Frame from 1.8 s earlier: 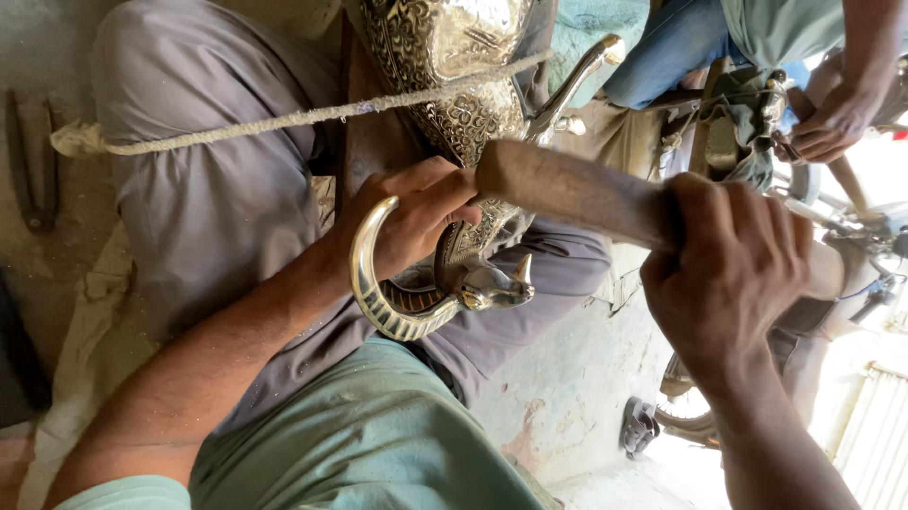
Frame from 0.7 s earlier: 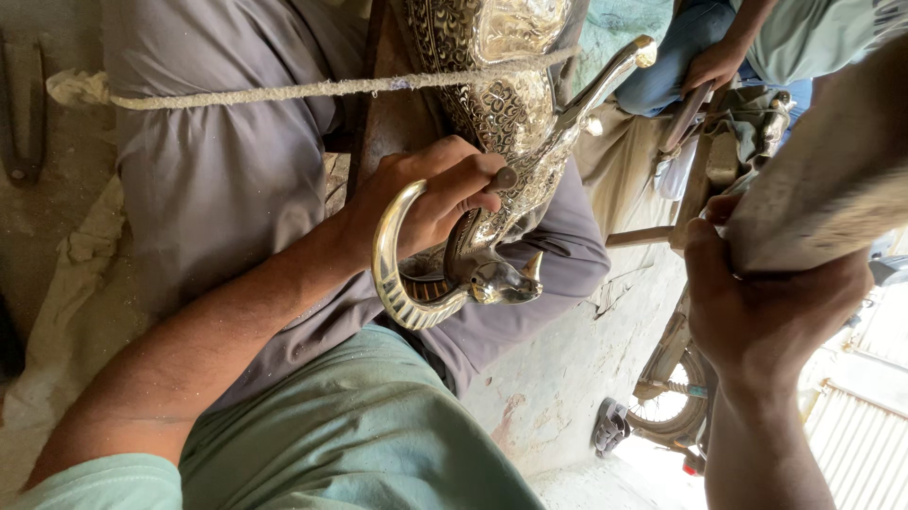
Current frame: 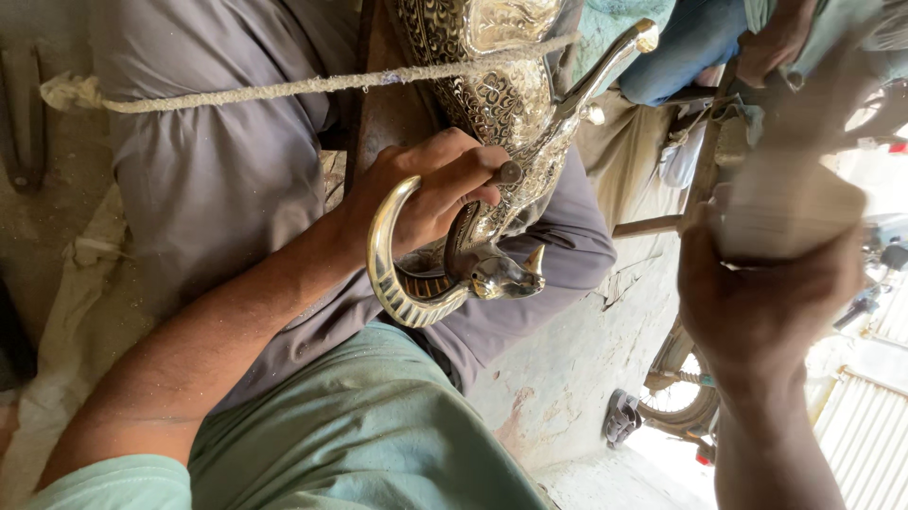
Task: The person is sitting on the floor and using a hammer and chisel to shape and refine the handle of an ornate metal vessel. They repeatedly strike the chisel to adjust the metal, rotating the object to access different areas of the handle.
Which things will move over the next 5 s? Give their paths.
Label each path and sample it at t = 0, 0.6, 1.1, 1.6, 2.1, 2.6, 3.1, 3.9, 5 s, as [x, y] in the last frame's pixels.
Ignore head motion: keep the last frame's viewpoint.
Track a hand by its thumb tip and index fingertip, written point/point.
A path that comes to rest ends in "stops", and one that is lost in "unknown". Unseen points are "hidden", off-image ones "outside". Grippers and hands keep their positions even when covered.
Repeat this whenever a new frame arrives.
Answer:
flat wooden mallet: [787, 177] [729, 232] [570, 316] [578, 333] [548, 337] [526, 318] [573, 321] [553, 296] [591, 282]
small metal chisel: [502, 174] [396, 210] [383, 89] [512, 241] [505, 266] [497, 253] [507, 244] [505, 236] [501, 219]
left hand: [505, 191]/[521, 137] [413, 228]/[401, 203] [414, 143]/[411, 115] [485, 259]/[521, 236] [474, 259]/[520, 262] [476, 243]/[521, 251] [476, 233]/[512, 235] [488, 230]/[522, 232] [481, 229]/[510, 216]
right hand: [715, 206]/[767, 186] [653, 274]/[688, 265] [531, 335]/[544, 335] [537, 353]/[573, 332] [536, 363]/[573, 336] [526, 348]/[560, 323] [537, 338]/[570, 316] [556, 332]/[589, 300] [591, 323]/[628, 297]

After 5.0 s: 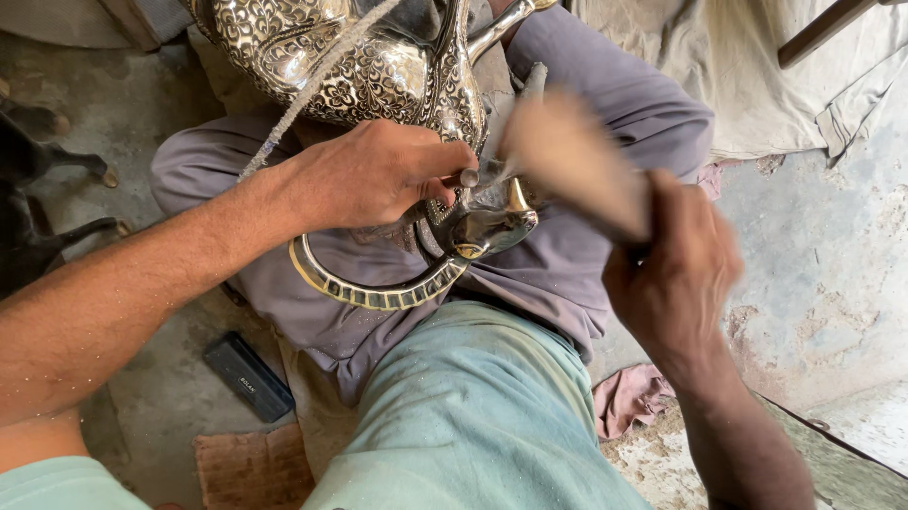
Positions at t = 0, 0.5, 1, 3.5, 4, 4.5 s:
flat wooden mallet: [603, 184] [612, 196] [589, 212] [618, 195] [662, 191] [623, 167]
left hand: [451, 197]/[466, 172] [443, 197]/[460, 173] [434, 198]/[448, 178] unknown
right hand: [632, 227]/[656, 178] [640, 202]/[644, 171] [627, 200]/[633, 178] [676, 233]/[670, 187] [661, 216]/[653, 173] [665, 206]/[657, 166]

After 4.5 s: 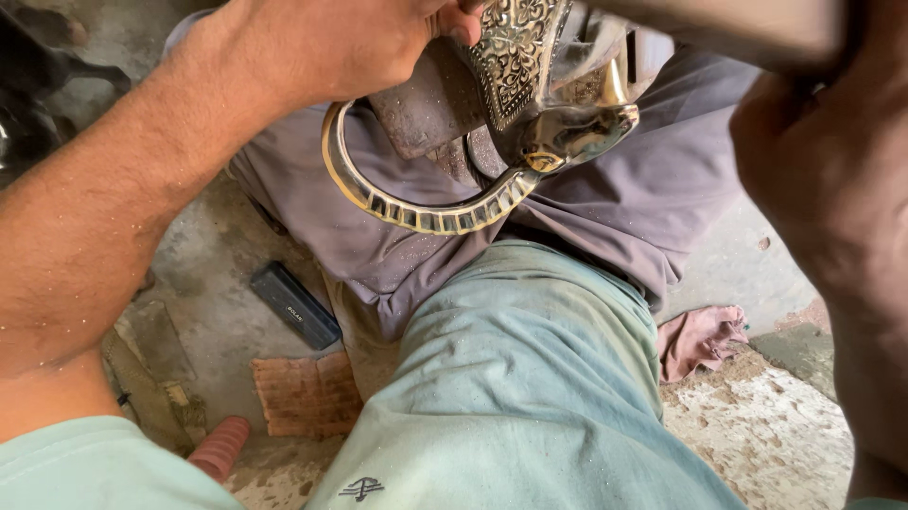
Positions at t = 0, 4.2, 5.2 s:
flat wooden mallet: [759, 28] outside [706, 132]
right hand: [815, 86]/[820, 17] outside [660, 171]/[685, 161]

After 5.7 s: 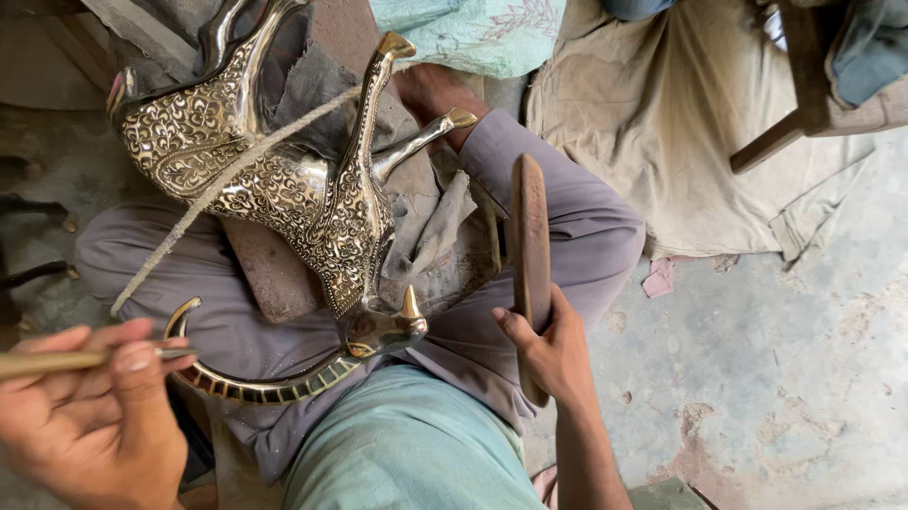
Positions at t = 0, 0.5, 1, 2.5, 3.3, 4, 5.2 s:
flat wooden mallet: [532, 276] [527, 278] [512, 243] [501, 247] [533, 219] [513, 241] [500, 293]
small metal chisel: [92, 360] [430, 183] [435, 197] [422, 198] [414, 202] [403, 207] [395, 241]
left hand: [145, 348]/[88, 337] [433, 207]/[416, 170] [429, 218]/[420, 194] [423, 223]/[412, 192] [415, 227]/[397, 201] [404, 234]/[390, 208] [384, 251]/[375, 230]
right hand: [499, 312]/[521, 295] [533, 323]/[550, 276] [553, 275]/[557, 221] [557, 273]/[552, 221] [564, 268]/[569, 217] [567, 279]/[571, 226] [564, 314]/[560, 253]

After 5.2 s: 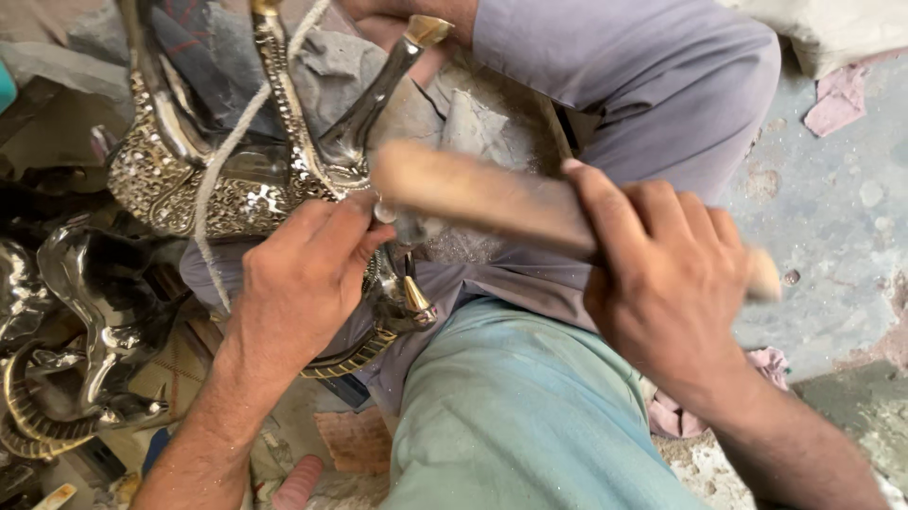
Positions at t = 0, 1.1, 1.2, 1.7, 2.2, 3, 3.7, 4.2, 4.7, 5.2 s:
engraved brass ibex figurine: [255, 195] [251, 214] [250, 221] [218, 219] [90, 298] [283, 166] [268, 180] stops
flat wooden mallet: [553, 215] hidden hidden hidden hidden hidden [640, 338] [682, 286] [529, 24] [544, 45]
small metal chisel: [383, 213] [228, 286] [219, 296] [110, 279] [91, 261] [249, 315] [224, 369] [387, 189] [393, 181] [401, 184]
knotted white rope: [234, 137] [238, 194] [231, 214] [141, 217] [94, 209] [146, 221] stops
left hand: [375, 228]/[354, 210] [240, 280]/[243, 277] [234, 293]/[236, 286] [129, 277]/[131, 262] [111, 260]/[107, 255] [256, 305]/[253, 314] [255, 344]/[232, 348] [418, 202]/[382, 186] [422, 194]/[386, 174] [429, 199]/[393, 179]
right hand: [624, 236]/[595, 161] [424, 292]/[420, 258] [394, 283]/[394, 263] [426, 255]/[451, 232] [408, 321]/[224, 350] [491, 194]/[410, 227] [760, 199]/[751, 190] [700, 218]/[718, 211] [620, 72]/[572, 7] [637, 28]/outside

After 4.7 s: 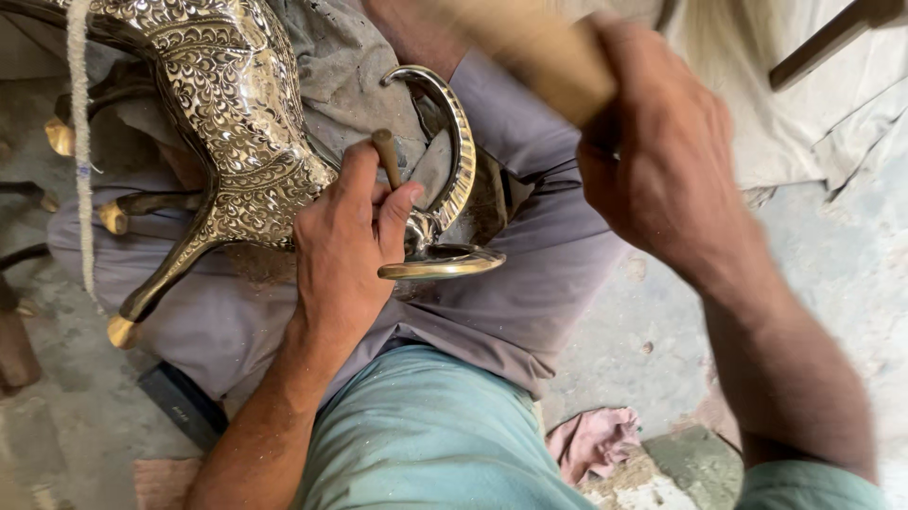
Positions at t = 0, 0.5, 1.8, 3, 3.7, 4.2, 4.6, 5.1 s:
flat wooden mallet: [553, 64] [567, 80] [562, 84] [520, 55] [454, 64] [424, 482] outside [572, 257]
small metal chisel: [390, 163] [396, 169] [408, 179] [409, 206] [356, 239] [214, 252] [199, 240] [377, 221]
left hand: [416, 182]/[384, 155] [421, 190]/[389, 162] [430, 209]/[401, 172] [423, 228]/[400, 189] [372, 243]/[355, 230] [174, 229]/[204, 233] [215, 240]/[232, 232] [404, 232]/[379, 200]
right hand: [609, 122]/[595, 59] [633, 89]/[595, 44] [643, 122]/[620, 85] [587, 79]/[557, 40] [595, 49]/[577, 3] outside outside/[314, 485] [536, 376]/[590, 315]

